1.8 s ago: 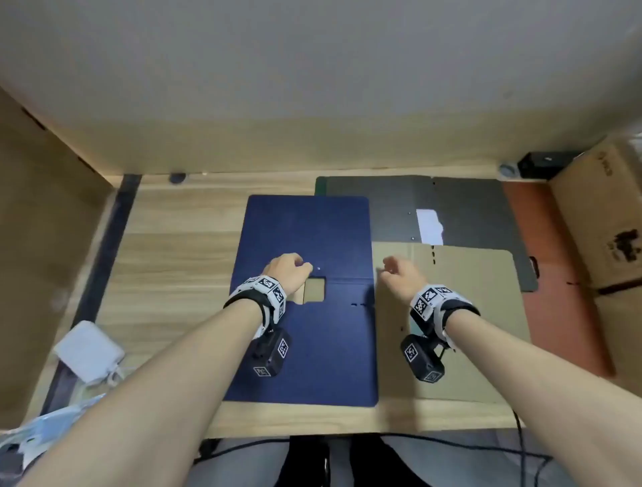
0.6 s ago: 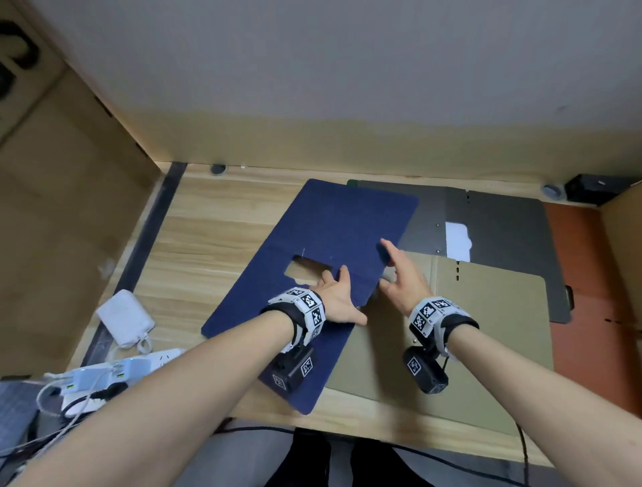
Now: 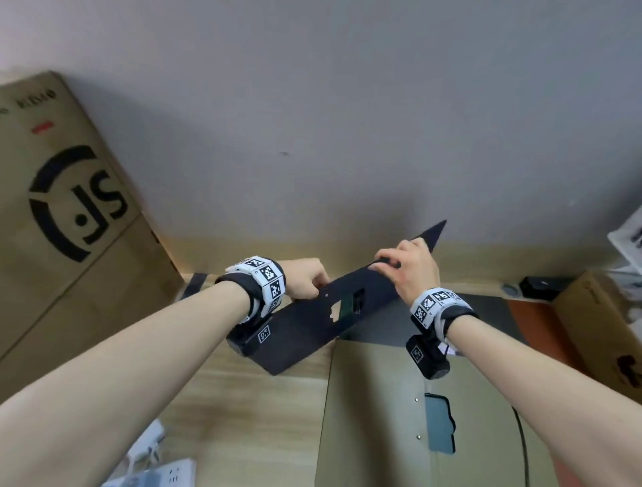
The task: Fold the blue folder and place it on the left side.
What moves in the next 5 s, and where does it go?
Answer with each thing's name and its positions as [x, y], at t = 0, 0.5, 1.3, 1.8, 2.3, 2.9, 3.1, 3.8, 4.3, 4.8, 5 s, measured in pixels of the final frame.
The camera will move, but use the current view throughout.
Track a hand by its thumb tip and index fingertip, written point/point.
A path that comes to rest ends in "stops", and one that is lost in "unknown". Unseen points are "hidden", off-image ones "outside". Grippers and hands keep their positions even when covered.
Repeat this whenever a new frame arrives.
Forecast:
blue folder: [346, 299] [345, 350] [351, 411] [349, 415] [349, 418] [328, 382] [324, 370] [363, 363] [377, 377] stops
left hand: [313, 291]/[326, 302] [319, 282]/[323, 290] [321, 347]/[321, 345] [298, 353]/[301, 342] [260, 400]/[249, 384] [245, 364]/[242, 354] [249, 361]/[252, 352] [366, 343]/[365, 338] [336, 397]/[325, 390] [332, 390]/[329, 386] [330, 384]/[329, 381]
right hand: [370, 264]/[377, 264] [378, 286]/[388, 294] [370, 344]/[373, 346] [383, 356]/[380, 344] [363, 446]/[372, 393] [342, 411]/[351, 362] [335, 398]/[347, 352] [408, 361]/[395, 371] [424, 401]/[423, 393] [408, 402]/[416, 400] [398, 400]/[409, 403]

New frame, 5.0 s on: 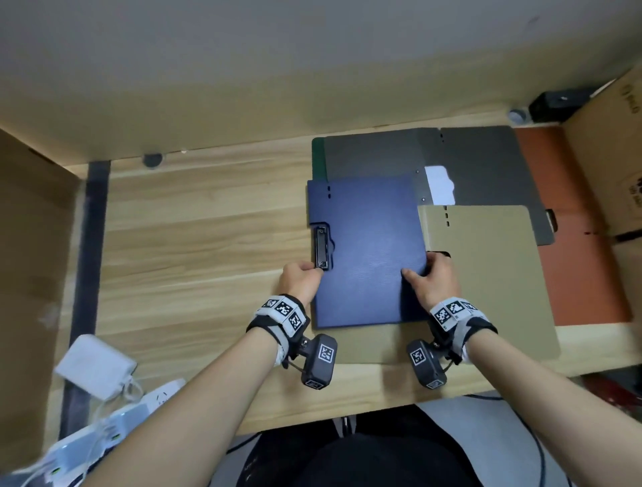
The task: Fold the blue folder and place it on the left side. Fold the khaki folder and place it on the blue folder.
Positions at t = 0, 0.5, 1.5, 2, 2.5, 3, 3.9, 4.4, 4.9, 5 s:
blue folder: [369, 251] [334, 247] [235, 233] [226, 226] stops
khaki folder: [466, 279] [466, 279] [466, 279] [427, 285] [432, 282] [425, 276] [372, 281] [355, 283] stops
left hand: [319, 271]/[317, 266] [287, 265]/[275, 256] [195, 262]/[183, 247] [326, 255]/[329, 237] [431, 337]/[440, 310] [423, 356]/[448, 312] [300, 309]/[343, 293] [290, 355]/[334, 306] [281, 336]/[330, 298] [271, 333]/[317, 291]
right hand: [401, 270]/[411, 270] [365, 267]/[387, 260] [291, 243]/[300, 225] [442, 259]/[439, 247] [485, 282]/[480, 259] [480, 286]/[478, 258] [470, 273]/[471, 253] [429, 248]/[429, 231] [417, 257]/[425, 252] [421, 263]/[432, 256]

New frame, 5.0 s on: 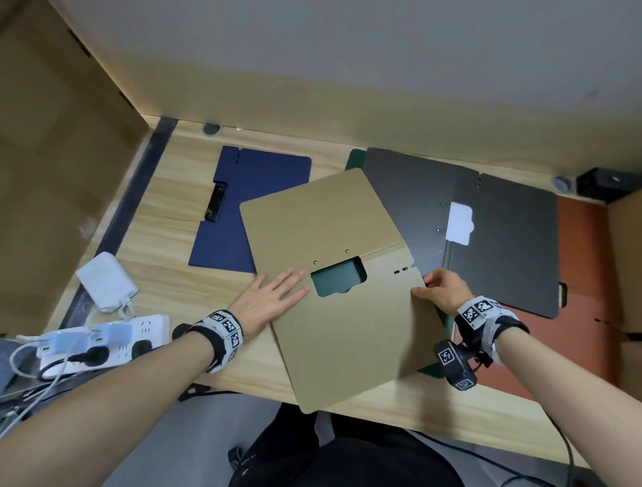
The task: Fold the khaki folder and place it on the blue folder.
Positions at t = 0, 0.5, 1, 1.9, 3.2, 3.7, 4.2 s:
khaki folder: [339, 286] [354, 274] [378, 221] [339, 191] [249, 213] stops
left hand: [254, 305]/[306, 282] [255, 252]/[275, 222] [263, 230]/[279, 208] [282, 205]/[280, 204] [214, 226]/[214, 216] [214, 232]/[204, 214] [232, 231]/[223, 198]
right hand: [411, 290]/[424, 287] [428, 278]/[428, 261] [472, 174]/[483, 142] [412, 151]/[441, 114] [288, 240]/[304, 233] [282, 236]/[307, 230] [328, 244]/[342, 234]

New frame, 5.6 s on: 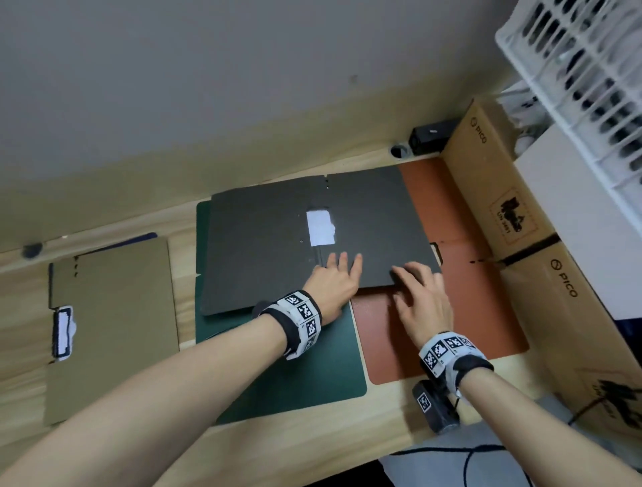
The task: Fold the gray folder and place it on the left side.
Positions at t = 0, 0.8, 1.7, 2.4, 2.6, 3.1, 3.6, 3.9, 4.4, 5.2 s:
gray folder with white paper: [319, 239] [286, 186] [169, 188] [242, 257] [253, 279] [257, 305] [239, 305] [244, 300] [227, 298] [289, 278]
left hand: [330, 299]/[355, 252] [258, 192]/[278, 188] outside [73, 307]/[84, 308] [55, 338]/[76, 331] [94, 346]/[125, 361] [98, 365]/[121, 377] [110, 364]/[130, 368] [92, 337]/[75, 360] [232, 327]/[234, 328]
right hand: [399, 300]/[395, 270] [345, 146]/[329, 123] [256, 188]/[286, 144] [270, 231]/[272, 210] [269, 245]/[268, 219] [259, 253]/[249, 219] [236, 310]/[221, 260] [243, 348]/[232, 277] [230, 333]/[240, 270] [329, 280]/[338, 268]

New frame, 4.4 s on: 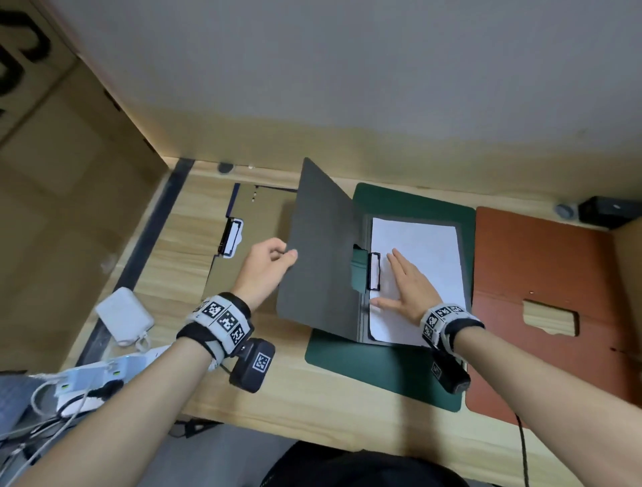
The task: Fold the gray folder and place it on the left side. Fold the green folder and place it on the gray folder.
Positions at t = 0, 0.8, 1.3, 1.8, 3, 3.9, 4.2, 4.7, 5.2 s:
gray folder with white paper: [366, 271] [437, 283] [428, 283] [349, 245] [260, 235] [270, 250] stops
green folder: [391, 356] [391, 356] [391, 356] [391, 356] [391, 356] [397, 287] [407, 304] [454, 312] [437, 324]
left hand: [295, 253]/[285, 263] [373, 296]/[369, 298] [376, 313]/[368, 305] [304, 280]/[300, 267] [233, 273]/[218, 256] [343, 289]/[334, 268] [344, 312]/[338, 294] [409, 369]/[414, 360] [340, 325]/[349, 321]
right hand: [370, 300]/[391, 253] [475, 298]/[480, 291] [449, 320]/[464, 312] [377, 289]/[398, 280] [300, 272]/[315, 257] [449, 325]/[464, 304] [463, 288]/[474, 289] [456, 308]/[460, 296] [401, 317]/[407, 324]

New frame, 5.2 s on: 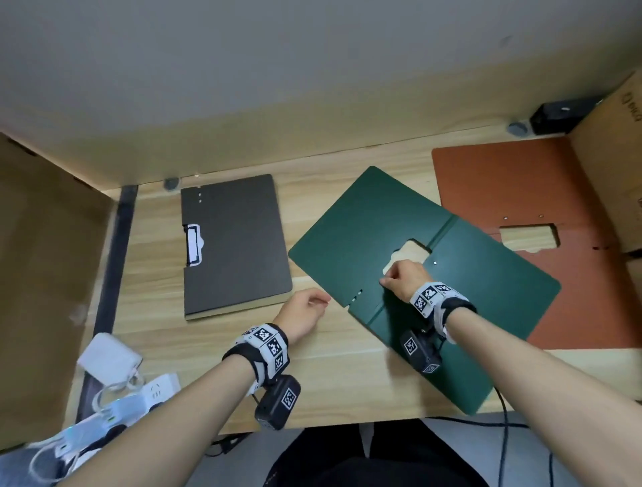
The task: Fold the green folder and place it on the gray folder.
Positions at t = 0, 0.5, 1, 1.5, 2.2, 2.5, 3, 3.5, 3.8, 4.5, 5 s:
green folder: [419, 276] [419, 262] [345, 241] [329, 201] [345, 183] [347, 183] [353, 266] [356, 272] [356, 266] [347, 265] [332, 256]
left hand: [322, 306]/[331, 299] [325, 300]/[368, 263] [276, 296]/[296, 250] [231, 240]/[269, 216] [249, 144]/[219, 151] [258, 127]/[228, 131] [258, 203]/[250, 185] [269, 262]/[274, 239] [254, 265]/[258, 249] [236, 301]/[228, 307] [259, 257]/[241, 272]
right hand: [382, 280]/[391, 285] [400, 282]/[406, 279] [337, 282]/[345, 235] [382, 202]/[372, 196] [389, 126]/[387, 124] [390, 103]/[390, 98] [367, 176]/[367, 173] [385, 228]/[380, 208] [389, 259]/[380, 235] [371, 299]/[362, 264] [367, 261]/[366, 242]

